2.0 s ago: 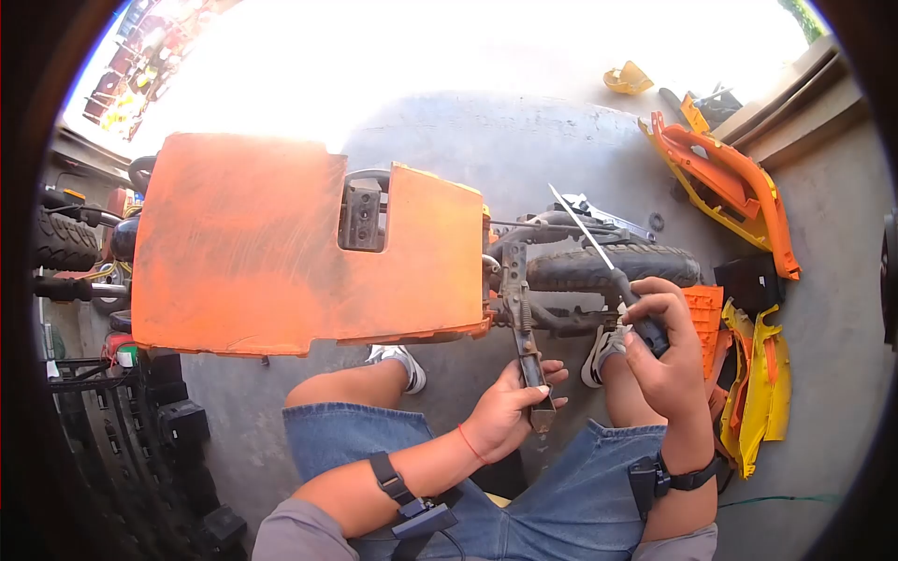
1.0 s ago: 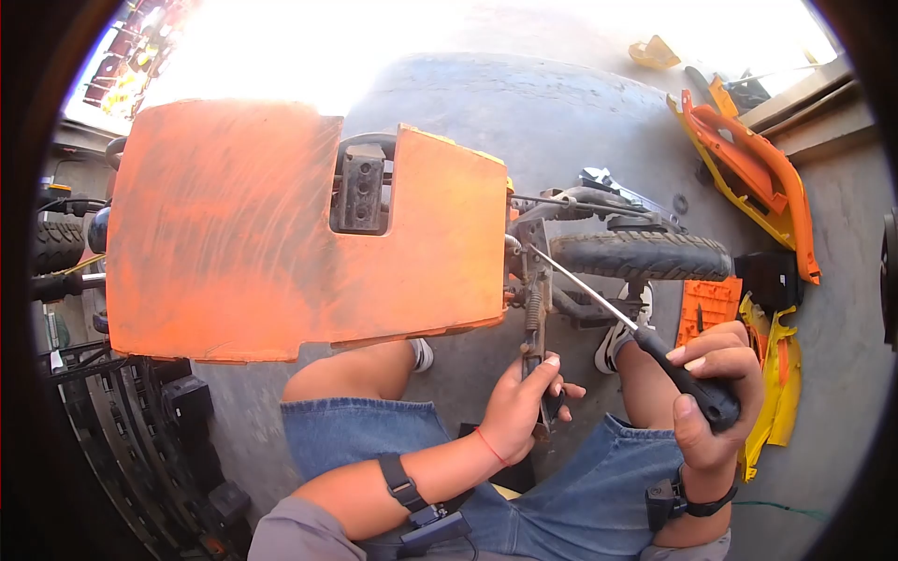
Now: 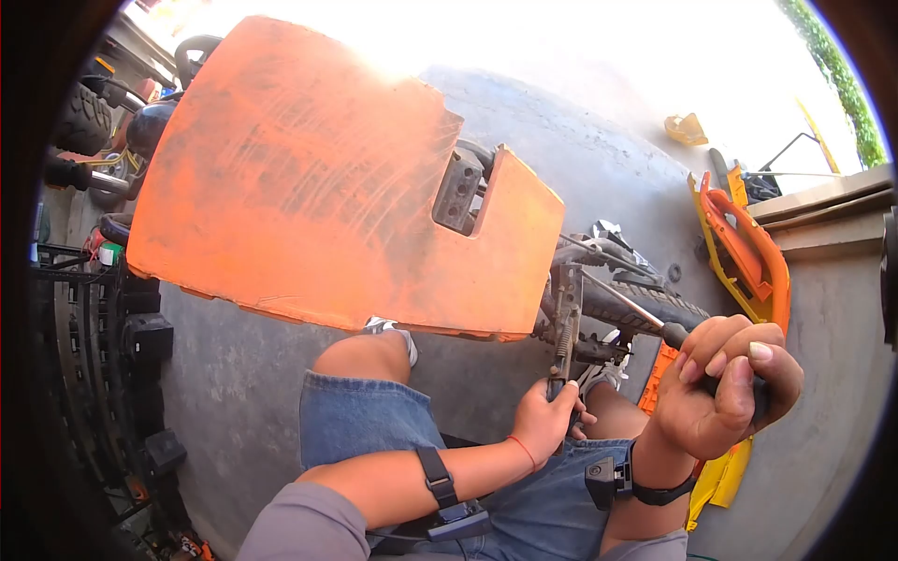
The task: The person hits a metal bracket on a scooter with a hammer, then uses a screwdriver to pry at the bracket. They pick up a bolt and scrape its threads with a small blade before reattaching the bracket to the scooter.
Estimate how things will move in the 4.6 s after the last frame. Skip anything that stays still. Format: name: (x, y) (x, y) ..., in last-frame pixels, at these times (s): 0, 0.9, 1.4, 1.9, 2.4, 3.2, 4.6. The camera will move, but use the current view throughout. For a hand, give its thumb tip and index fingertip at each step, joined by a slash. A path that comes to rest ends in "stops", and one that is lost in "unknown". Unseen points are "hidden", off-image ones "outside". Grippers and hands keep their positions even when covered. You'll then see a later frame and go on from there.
long black-handled screwdriver: (668, 330) (642, 307) (618, 314) (608, 307) (626, 315) (637, 306) (634, 328)
right hand: (739, 366)/(761, 347) (680, 323)/(697, 314) (660, 347)/(680, 330) (662, 331)/(681, 312) (673, 362)/(685, 343) (677, 326)/(695, 309) (688, 380)/(714, 360)

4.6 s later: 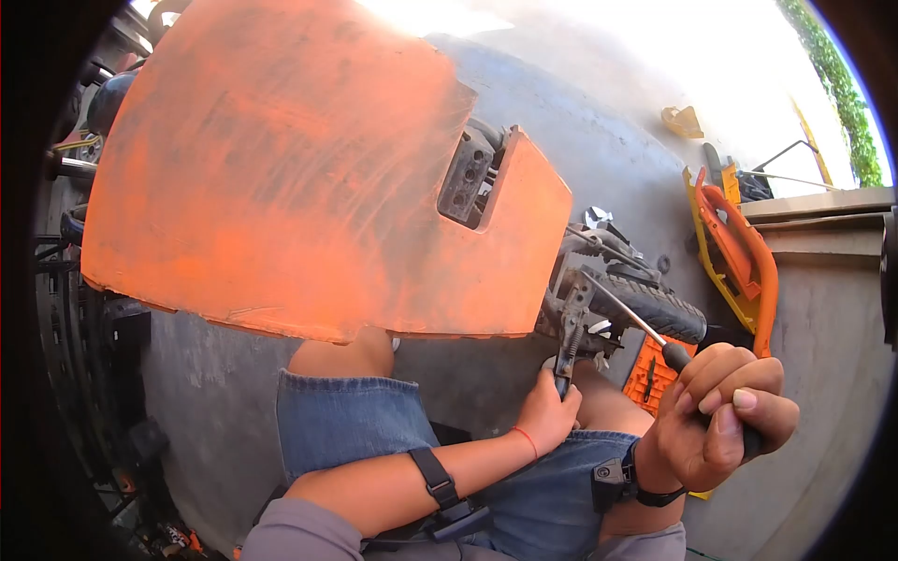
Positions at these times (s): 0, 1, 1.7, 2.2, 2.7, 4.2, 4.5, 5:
long black-handled screwdriver: (671, 352) (667, 310) (642, 312) (548, 350) (687, 309) (653, 302) (674, 312) (655, 303)
right hand: (722, 411)/(750, 393) (744, 292)/(713, 307) (669, 300)/(664, 308) (466, 408)/(510, 390) (754, 301)/(722, 312) (708, 294)/(686, 300) (748, 337)/(715, 329) (705, 302)/(685, 310)

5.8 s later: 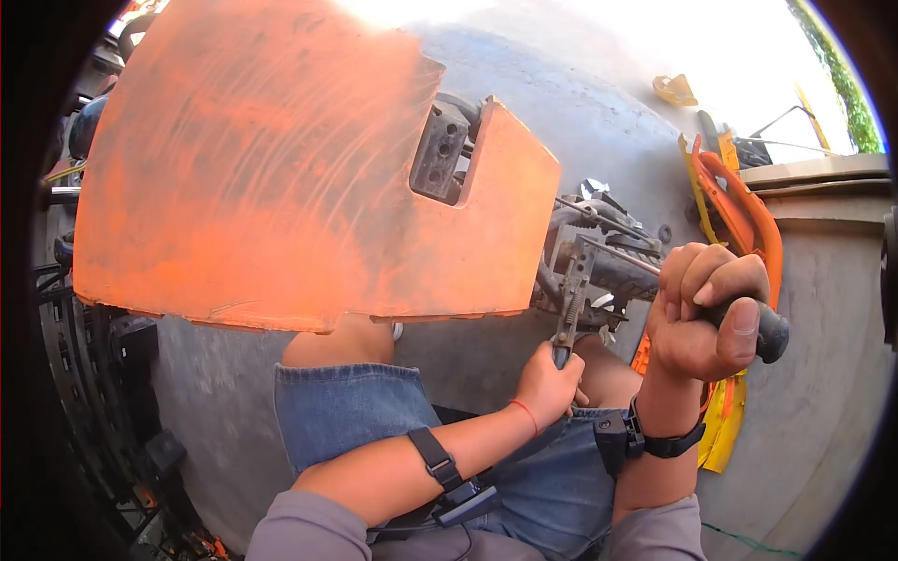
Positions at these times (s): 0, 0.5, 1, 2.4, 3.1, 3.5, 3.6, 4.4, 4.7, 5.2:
long black-handled screwdriver: (669, 279) (656, 276) (647, 264) (641, 277) (620, 273) (625, 276) (635, 281) (640, 278) (635, 260) (646, 269)
left hand: (579, 353)/(572, 362) (579, 355)/(571, 363) (579, 354)/(571, 360) (578, 342)/(577, 341) (579, 344)/(578, 346) (578, 341)/(577, 344) (578, 339)/(577, 341) (578, 346)/(574, 344) (575, 354)/(565, 337) (576, 351)/(564, 333)
right hand: (743, 307)/(713, 299) (716, 285)/(692, 283) (702, 265)/(681, 271) (706, 281)/(682, 287) (661, 252)/(649, 268) (671, 250)/(659, 271) (687, 263)/(670, 280) (698, 247)/(678, 271) (688, 244)/(671, 270) (698, 257)/(680, 274)

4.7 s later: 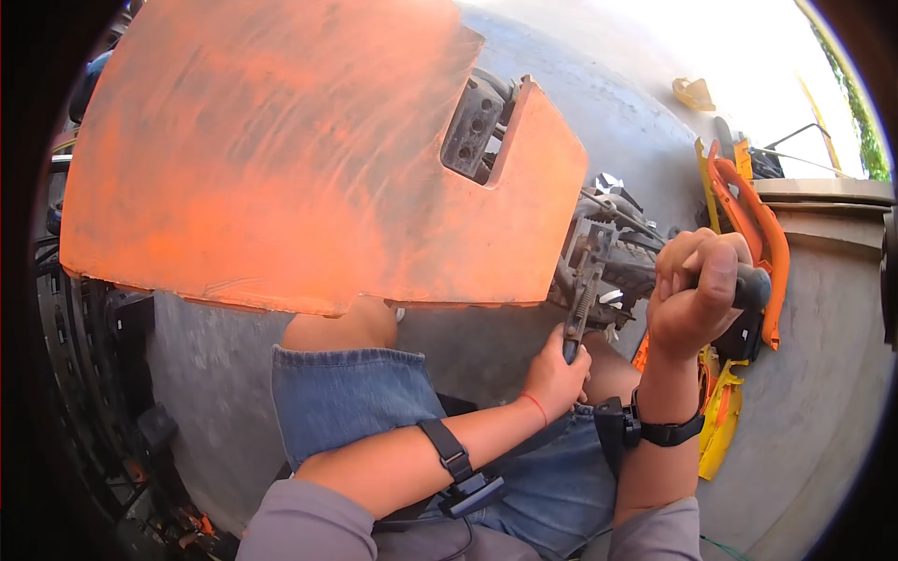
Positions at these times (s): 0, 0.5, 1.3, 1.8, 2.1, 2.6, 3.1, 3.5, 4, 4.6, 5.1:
long black-handled screwdriver: (669, 261) (681, 272) (670, 273) (673, 274) (680, 272) (681, 274) (684, 277) (684, 266) (668, 274) (674, 282) (663, 275)
right hand: (725, 251)/(702, 275) (735, 266)/(711, 279) (721, 256)/(701, 275) (732, 248)/(708, 274) (758, 252)/(720, 271) (762, 253)/(723, 271) (770, 257)/(726, 274) (760, 234)/(727, 260) (745, 251)/(709, 273) (755, 267)/(715, 281) (747, 258)/(706, 270)

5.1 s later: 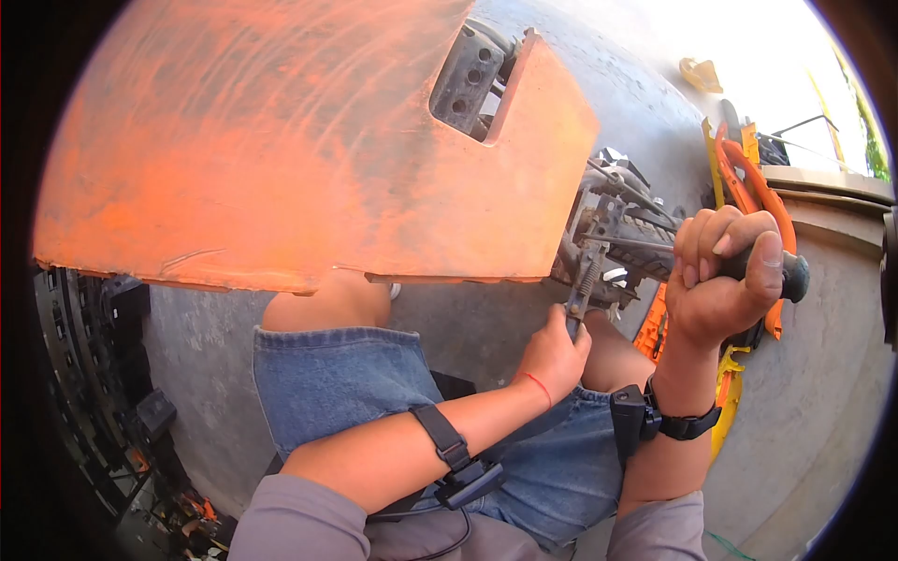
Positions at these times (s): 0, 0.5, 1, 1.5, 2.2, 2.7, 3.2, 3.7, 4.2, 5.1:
long black-handled screwdriver: (685, 252) (712, 251) (714, 253) (725, 258) (740, 253) (738, 246) (779, 262) (770, 259) (763, 245) (781, 279)
metal kickstand bracket with spring: (582, 283) (585, 279) (583, 281) (583, 281) (583, 279) (587, 290) (597, 271) (576, 276) (584, 289) (573, 284)
left hand: (583, 325)/(565, 319) (578, 324)/(562, 320) (580, 325)/(564, 322) (578, 326)/(561, 324) (585, 326)/(569, 327) (596, 332)/(585, 332) (605, 317)/(578, 325) (580, 310)/(566, 327) (590, 323)/(578, 336) (565, 320)/(549, 322)
right hand: (777, 238)/(731, 250) (807, 237)/(761, 251) (799, 236)/(759, 252) (811, 246)/(766, 258) (826, 239)/(787, 249) (809, 247)/(767, 252) (839, 264)/(811, 268) (825, 244)/(796, 255) (810, 225)/(790, 227) (844, 309)/(804, 276)

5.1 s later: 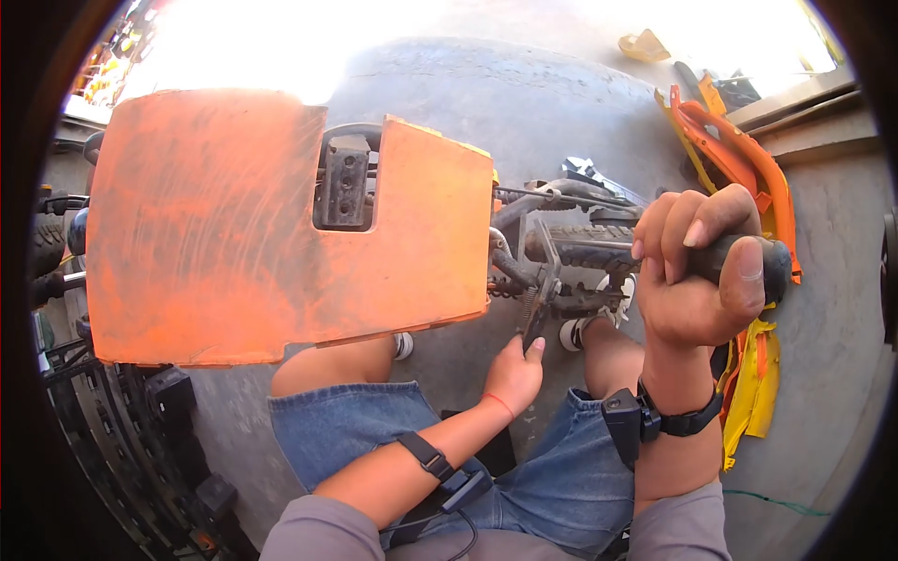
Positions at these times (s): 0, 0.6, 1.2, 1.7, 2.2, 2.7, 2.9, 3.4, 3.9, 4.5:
long black-handled screwdriver: (652, 252) (537, 320) (540, 314) (512, 311) (504, 304) (509, 324) (510, 325) (509, 322) (503, 309) (503, 298)
right hand: (756, 253)/(702, 233) (548, 423)/(576, 340) (548, 368)/(584, 353) (518, 367)/(547, 351) (503, 359)/(525, 353) (509, 398)/(538, 378) (508, 395)/(535, 379) (504, 393)/(536, 374) (502, 372)/(533, 358) (501, 355)/(531, 341)

